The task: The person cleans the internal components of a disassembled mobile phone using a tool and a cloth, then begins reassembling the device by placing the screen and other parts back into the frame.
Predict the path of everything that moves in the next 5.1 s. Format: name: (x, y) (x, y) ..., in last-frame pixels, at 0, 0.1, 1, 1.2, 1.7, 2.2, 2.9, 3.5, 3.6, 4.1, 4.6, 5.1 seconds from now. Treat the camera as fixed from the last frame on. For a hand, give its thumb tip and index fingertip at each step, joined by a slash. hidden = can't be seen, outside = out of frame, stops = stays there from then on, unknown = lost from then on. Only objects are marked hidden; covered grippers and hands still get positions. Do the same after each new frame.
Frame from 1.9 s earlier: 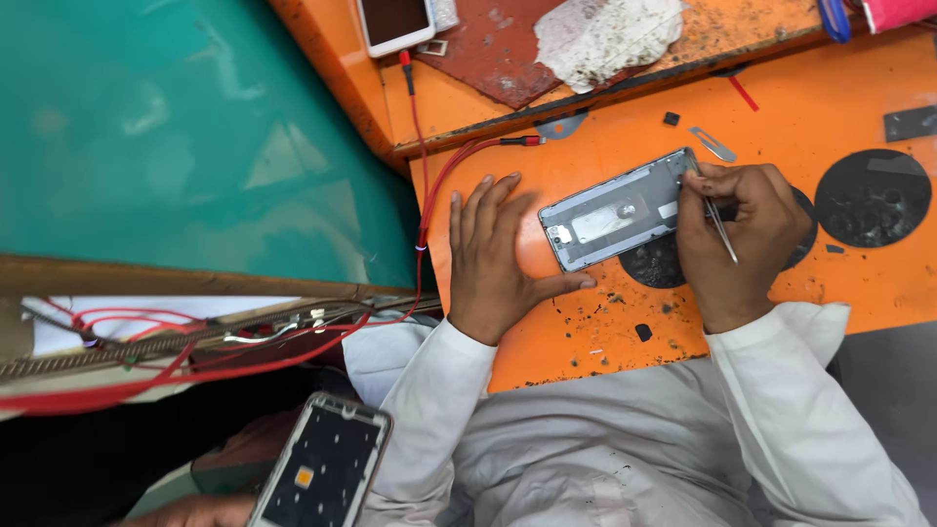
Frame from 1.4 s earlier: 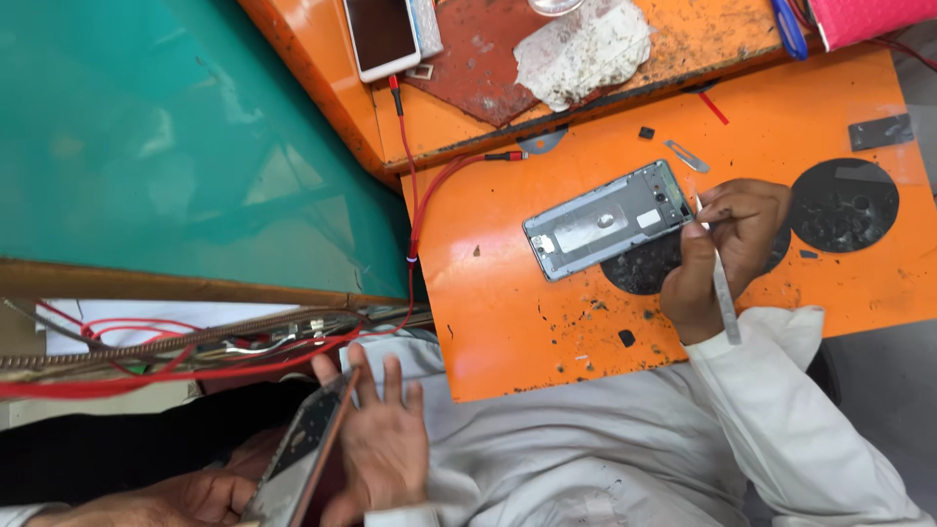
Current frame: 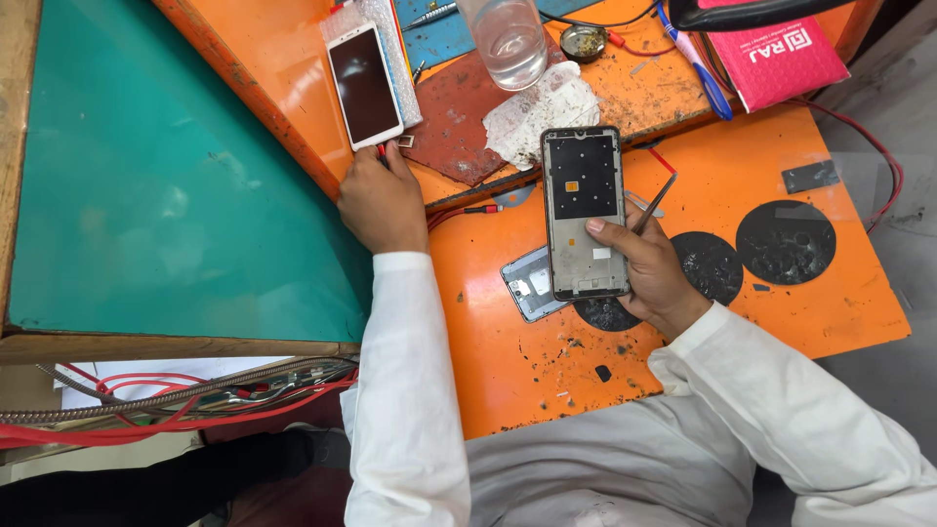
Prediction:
metal tweezers: (649, 209) (648, 210) (654, 203) (647, 219) (649, 225) (653, 227) (645, 241) (624, 237) (623, 226) hidden hidden hidden
black and grey phone body without screen: (584, 212) (584, 212) (591, 195) (590, 198) (598, 196) (601, 195) (602, 196) (580, 207) (575, 205) (574, 213) (567, 231) (563, 235)
red multi-head charging cable: (432, 222) (435, 217) (461, 312) (449, 394) (457, 402) (458, 403) (453, 410) (441, 418) (509, 399) (517, 392) (514, 398) (515, 399)
left hand: (393, 146)/(380, 158) (390, 140)/(380, 155) (505, 272)/(500, 262) (564, 315)/(558, 292) (562, 306)/(560, 291) (558, 304)/(554, 290) (538, 297)/(535, 287) (530, 293)/(531, 293) (528, 296)/(529, 290) (524, 307)/(521, 299) (527, 314)/(522, 312) (529, 317)/(522, 317)
right hand: (593, 226)/(585, 208) (591, 226)/(578, 213) (616, 221)/(574, 201) (604, 238)/(567, 209) (603, 246)/(585, 221) (603, 249)/(588, 223) (590, 261)/(591, 266) (566, 262)/(563, 255) (564, 258)/(557, 247) (570, 260)/(556, 245) (567, 277)/(560, 257) (566, 281)/(555, 245)

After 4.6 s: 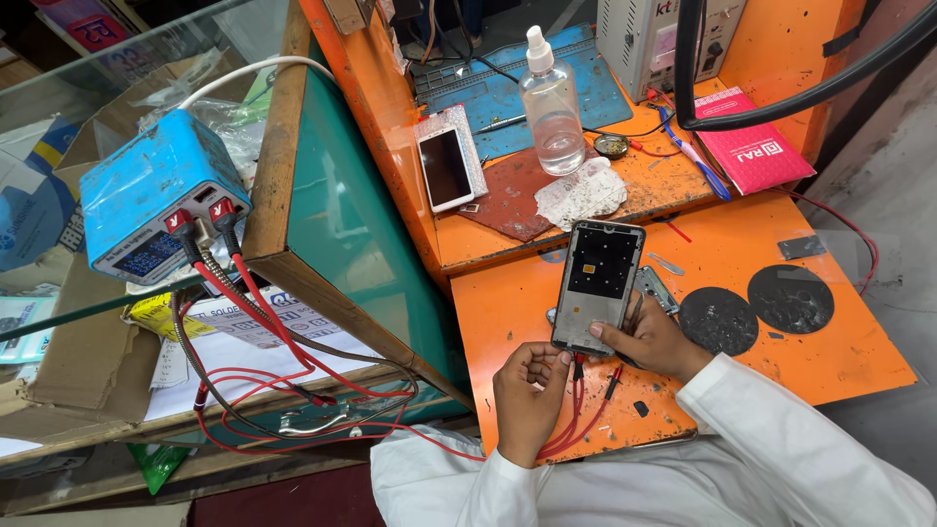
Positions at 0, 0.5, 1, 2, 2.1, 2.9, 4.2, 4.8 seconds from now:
black and grey phone body without screen: (597, 288) (594, 291) (595, 294) (589, 301) (577, 319) (156, 417) hidden hidden
red multi-head charging cable: (550, 448) (552, 448) (554, 449) (555, 457) (546, 476) outside outside hidden
left hand: (567, 355)/(561, 355) (569, 357)/(562, 358) (572, 359)/(565, 362) (568, 365)/(552, 336) (561, 367)/(556, 340) (142, 492)/(139, 467) (138, 292)/(125, 288) (526, 400)/(473, 355)
right hand: (596, 331)/(590, 315) (596, 334)/(585, 304) (597, 330)/(584, 300) (594, 344)/(582, 316) (588, 363)/(576, 334) (609, 372)/(571, 338) (603, 350)/(576, 334) (657, 298)/(650, 302)

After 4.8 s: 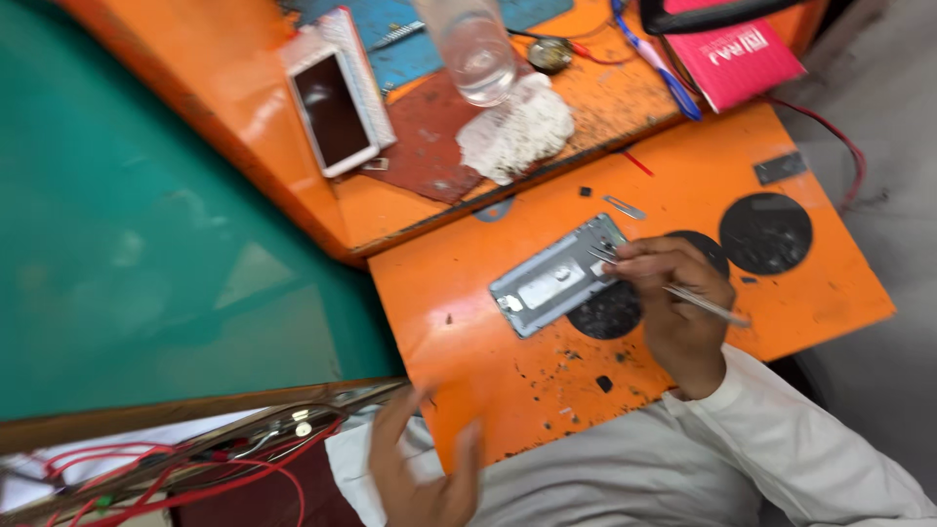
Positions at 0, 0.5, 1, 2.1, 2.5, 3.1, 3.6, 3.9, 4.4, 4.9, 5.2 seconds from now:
metal tweezers: (674, 290) (604, 292) (610, 314) (582, 327) (591, 314) (594, 316) (615, 311) (514, 202) (504, 135) stops
blue toothbrush: (654, 62) (654, 62) (654, 62) (654, 62) (654, 62) (654, 62) (654, 62) (654, 62) (646, 9) (646, 241) (603, 232)
left hand: (480, 407)/(412, 360) (557, 340)/(474, 262) (553, 342)/(490, 265) (546, 350)/(492, 274) (501, 322)/(502, 310) (509, 317)/(506, 304) (430, 359)/(437, 359) (462, 401)/(449, 424) (537, 352)/(494, 296) (550, 342)/(503, 263) (550, 338)/(499, 261)
right hand: (634, 266)/(625, 269) (573, 282)/(583, 283) (565, 286)/(576, 291) (540, 312)/(550, 313) (556, 298)/(572, 295) (556, 297)/(568, 291) (596, 282)/(579, 293) (518, 219)/(553, 223) (667, 18)/(660, 38) (628, 261)/(617, 240) (560, 278)/(559, 258)

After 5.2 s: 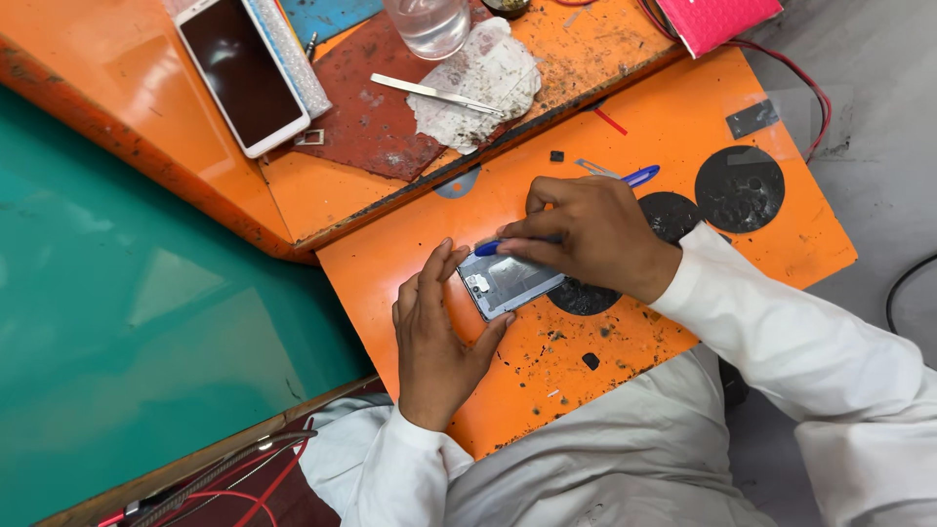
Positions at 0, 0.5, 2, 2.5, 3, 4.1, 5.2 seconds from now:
blue toothbrush: (568, 209) (592, 202) hidden hidden hidden hidden (560, 205)
grey phone back cover: (527, 268) (535, 263) (541, 259) (537, 256) (537, 251) (541, 256) (526, 269)
left hand: (510, 319)/(445, 242) (510, 319)/(466, 244) (511, 320)/(469, 248) (508, 317)/(463, 245) (511, 317)/(465, 246) (514, 320)/(453, 246) (511, 317)/(441, 239)
right hand: (515, 254)/(512, 231) (536, 251)/(538, 230) unknown

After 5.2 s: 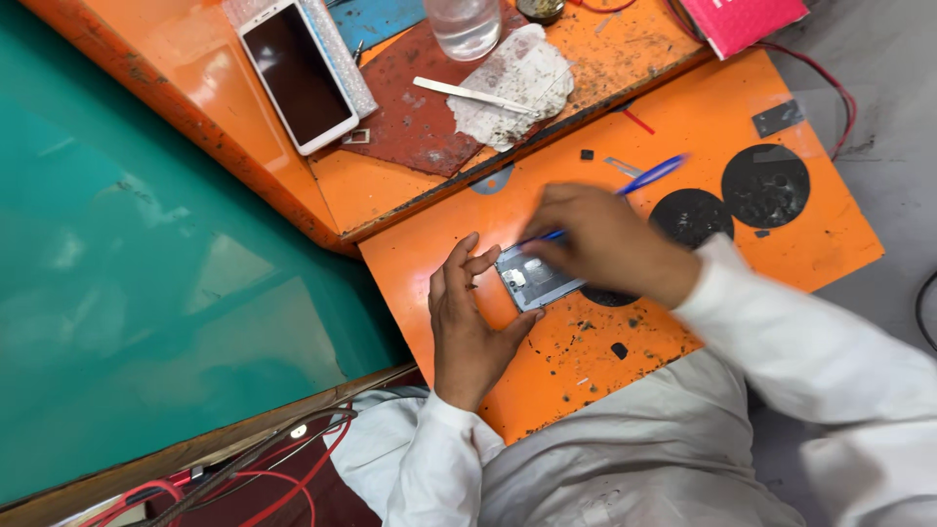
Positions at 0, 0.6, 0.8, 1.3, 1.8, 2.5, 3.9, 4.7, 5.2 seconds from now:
blue toothbrush: (600, 202) (643, 178) (616, 193) (611, 206) (665, 179) (626, 169) (706, 144) (737, 252) (694, 227)
grey phone back cover: (553, 268) (558, 255) (564, 260) (558, 264) (568, 254) (568, 256) (574, 255) (568, 249) (568, 248)
left hand: (538, 315)/(471, 239) (536, 315)/(490, 243) (535, 318)/(504, 244) stops
right hand: (528, 255)/(531, 239) (553, 236)/(560, 223) (550, 239)/(556, 225) (550, 243)/(551, 230) (583, 222)/(586, 210) (566, 230)/(567, 218) (603, 206)/(605, 194) (632, 230)/(644, 227) (613, 194)/(625, 195)

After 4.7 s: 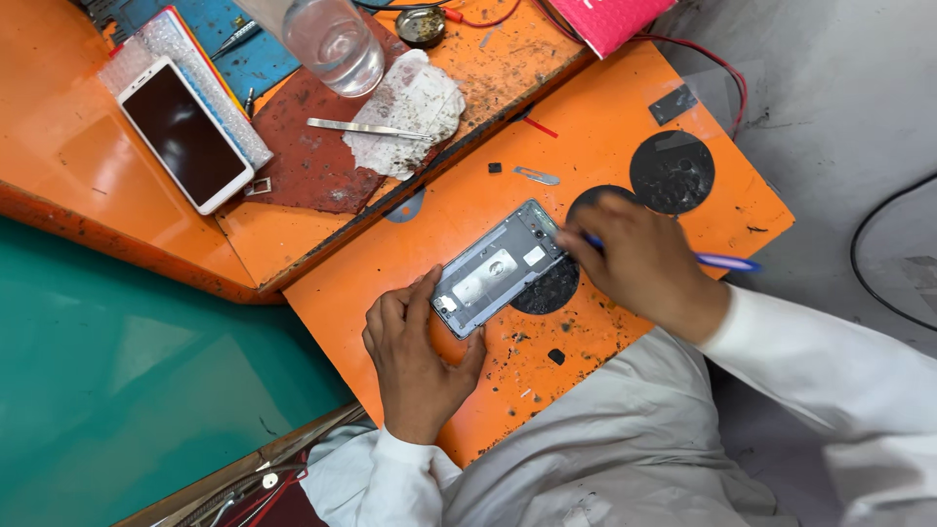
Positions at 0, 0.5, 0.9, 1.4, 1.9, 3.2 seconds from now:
blue toothbrush: (659, 250) (615, 232) (618, 235) (660, 317) (553, 244) (582, 235)
right hand: (558, 242)/(571, 236) (533, 210)/(547, 207) (538, 215)/(550, 208) (534, 268)/(539, 260) (525, 303)/(512, 287) (529, 302)/(520, 290)

